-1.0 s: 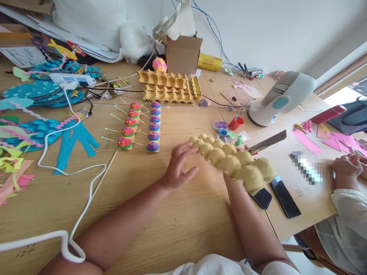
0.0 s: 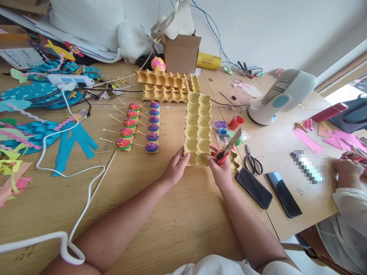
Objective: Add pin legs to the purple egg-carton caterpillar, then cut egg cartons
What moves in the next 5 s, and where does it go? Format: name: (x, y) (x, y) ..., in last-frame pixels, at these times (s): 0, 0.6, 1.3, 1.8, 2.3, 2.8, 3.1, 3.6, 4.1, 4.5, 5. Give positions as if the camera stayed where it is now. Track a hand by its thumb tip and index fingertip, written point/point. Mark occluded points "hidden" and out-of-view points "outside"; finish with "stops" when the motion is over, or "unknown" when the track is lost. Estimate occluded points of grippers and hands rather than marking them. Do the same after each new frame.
yellow two-row egg carton piece: (198, 128) (195, 143) (191, 143) (191, 140) (188, 132) stops
red-handled knife: (227, 149) (216, 151) (211, 152) (217, 150) (208, 160) (203, 160) (204, 164) (206, 169) (207, 174) stops
left hand: (191, 153)/(196, 144) (193, 163)/(196, 160) (193, 160)/(194, 157) (197, 169)/(198, 165) (192, 161)/(196, 159) (192, 161)/(196, 159) (193, 162)/(195, 155) (195, 162)/(196, 160) stops
right hand: (206, 156)/(210, 151) (207, 157)/(210, 157) (208, 159)/(212, 159) (212, 153)/(216, 152) (206, 165)/(206, 156) (206, 170)/(203, 156) (207, 174)/(203, 157) (212, 179)/(206, 162) (210, 186)/(206, 167) (211, 186)/(207, 168) (209, 185)/(205, 167)

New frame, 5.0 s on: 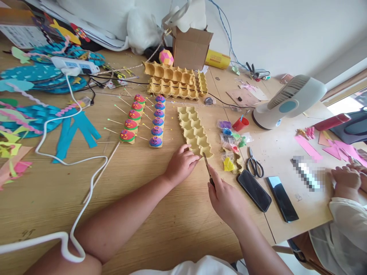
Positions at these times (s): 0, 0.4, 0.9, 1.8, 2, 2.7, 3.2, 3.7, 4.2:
red-handled knife: (209, 173) (209, 171) (209, 173) (213, 182) (211, 176) (207, 173) (208, 175) (207, 173) (207, 172)
right hand: (211, 184)/(209, 166) (211, 183)/(208, 166) (211, 183)/(209, 167) (216, 193)/(211, 174) (213, 187)/(211, 169) (210, 184)/(207, 166) stops

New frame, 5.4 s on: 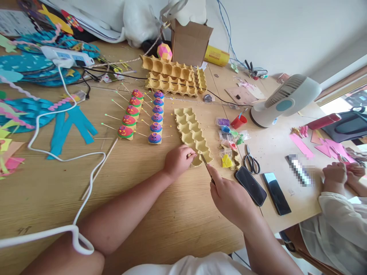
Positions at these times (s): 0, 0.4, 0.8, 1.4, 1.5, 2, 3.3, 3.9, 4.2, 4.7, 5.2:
right hand: (214, 184)/(210, 166) (213, 179)/(208, 163) (216, 182)/(208, 166) (215, 179)/(209, 162) (217, 179)/(209, 163) (220, 177)/(211, 161) (209, 179)/(206, 162) (214, 180)/(211, 163) (214, 189)/(210, 172) (213, 188)/(209, 170) (212, 187)/(209, 170)

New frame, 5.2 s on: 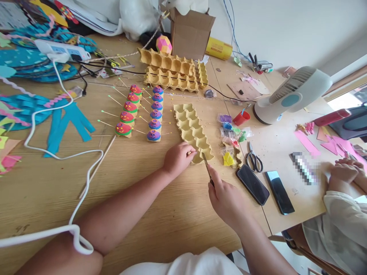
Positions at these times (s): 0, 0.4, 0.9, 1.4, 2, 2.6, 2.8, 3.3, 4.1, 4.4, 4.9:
red-handled knife: (209, 173) (209, 175) (210, 180) (213, 183) (213, 177) (210, 172) (213, 176) (210, 173) stops

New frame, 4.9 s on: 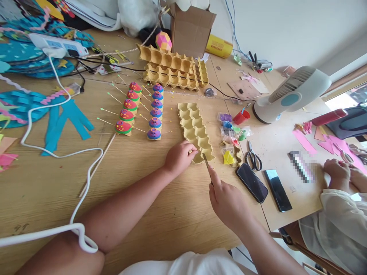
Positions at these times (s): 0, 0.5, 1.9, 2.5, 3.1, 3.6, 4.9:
red-handled knife: (209, 172) (209, 179) (208, 167) (206, 163) (204, 158) (206, 162) (211, 168)
right hand: (212, 186)/(210, 168) (211, 191)/(210, 174) (209, 176)/(208, 161) (208, 176)/(206, 160) (206, 168)/(205, 153) (209, 175)/(208, 158) (213, 176)/(210, 161)

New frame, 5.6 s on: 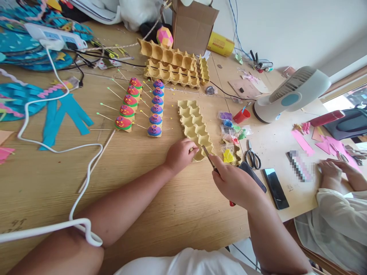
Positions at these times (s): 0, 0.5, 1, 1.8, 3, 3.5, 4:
red-handled knife: (214, 167) (215, 163) (210, 163) (210, 163) (206, 158) stops
right hand: (217, 170)/(211, 159) (218, 166)/(211, 158) (214, 177)/(211, 159) (212, 169)/(208, 155) (208, 169)/(207, 154) (208, 171)/(207, 156) (210, 175)/(208, 160)

